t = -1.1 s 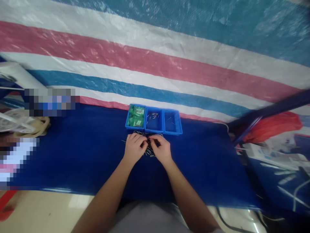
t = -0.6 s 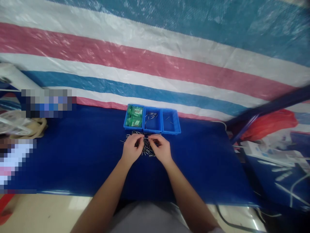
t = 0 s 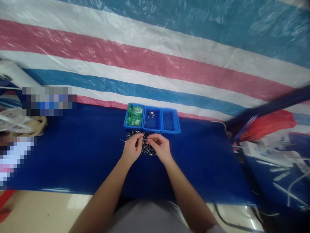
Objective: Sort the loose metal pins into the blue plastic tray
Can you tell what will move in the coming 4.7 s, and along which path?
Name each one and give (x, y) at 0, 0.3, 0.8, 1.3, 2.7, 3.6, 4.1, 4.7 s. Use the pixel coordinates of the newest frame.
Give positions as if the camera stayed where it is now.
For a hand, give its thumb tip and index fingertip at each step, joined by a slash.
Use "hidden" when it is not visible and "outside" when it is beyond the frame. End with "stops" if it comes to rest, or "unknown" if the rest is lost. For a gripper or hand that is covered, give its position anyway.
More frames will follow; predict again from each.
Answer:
left hand: (141, 139)/(143, 134) (145, 140)/(144, 134) (143, 139)/(146, 138) (144, 140)/(145, 136) (146, 141)/(147, 137) (146, 142)/(148, 139) (145, 140)/(145, 140) (141, 139)/(143, 142)

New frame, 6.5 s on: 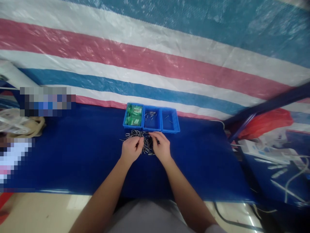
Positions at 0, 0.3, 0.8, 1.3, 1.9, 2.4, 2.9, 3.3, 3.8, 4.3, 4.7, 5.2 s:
left hand: (142, 140)/(141, 145) (143, 139)/(143, 137) (144, 140)/(144, 137) (144, 140)/(145, 139) (144, 140)/(144, 136) (144, 140)/(145, 138) (144, 140)/(144, 136) (143, 139)/(144, 137) (143, 139)/(143, 139) (146, 142)/(147, 139) stops
right hand: (154, 136)/(148, 134) (152, 136)/(151, 135) (153, 135)/(153, 134) (151, 137)/(152, 136) (151, 137)/(152, 135) (150, 138)/(150, 135) (150, 138)/(150, 136) (150, 138)/(149, 136) (149, 139)/(148, 136) (149, 139)/(148, 137) (150, 139)/(150, 138) (151, 137)/(148, 142)

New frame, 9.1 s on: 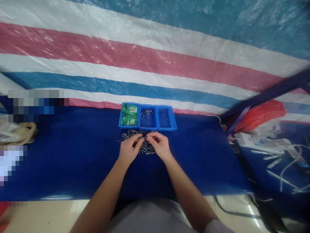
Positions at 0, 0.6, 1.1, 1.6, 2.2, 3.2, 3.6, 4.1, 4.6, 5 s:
right hand: (147, 137)/(147, 136) (147, 137)/(147, 136) (150, 134)/(149, 131) (151, 142)/(152, 139) (153, 145)/(152, 143) (159, 146)/(157, 144) (161, 150)/(164, 146) (160, 144)/(160, 143) (147, 141)/(144, 140) (148, 137)/(147, 135)

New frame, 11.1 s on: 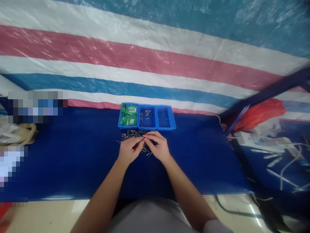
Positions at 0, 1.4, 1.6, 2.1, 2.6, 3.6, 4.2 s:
right hand: (146, 139)/(143, 136) (146, 138)/(146, 139) (147, 138)/(146, 142) (146, 138)/(144, 140) (147, 138)/(146, 144) (145, 139)/(144, 140) (145, 138)/(145, 138)

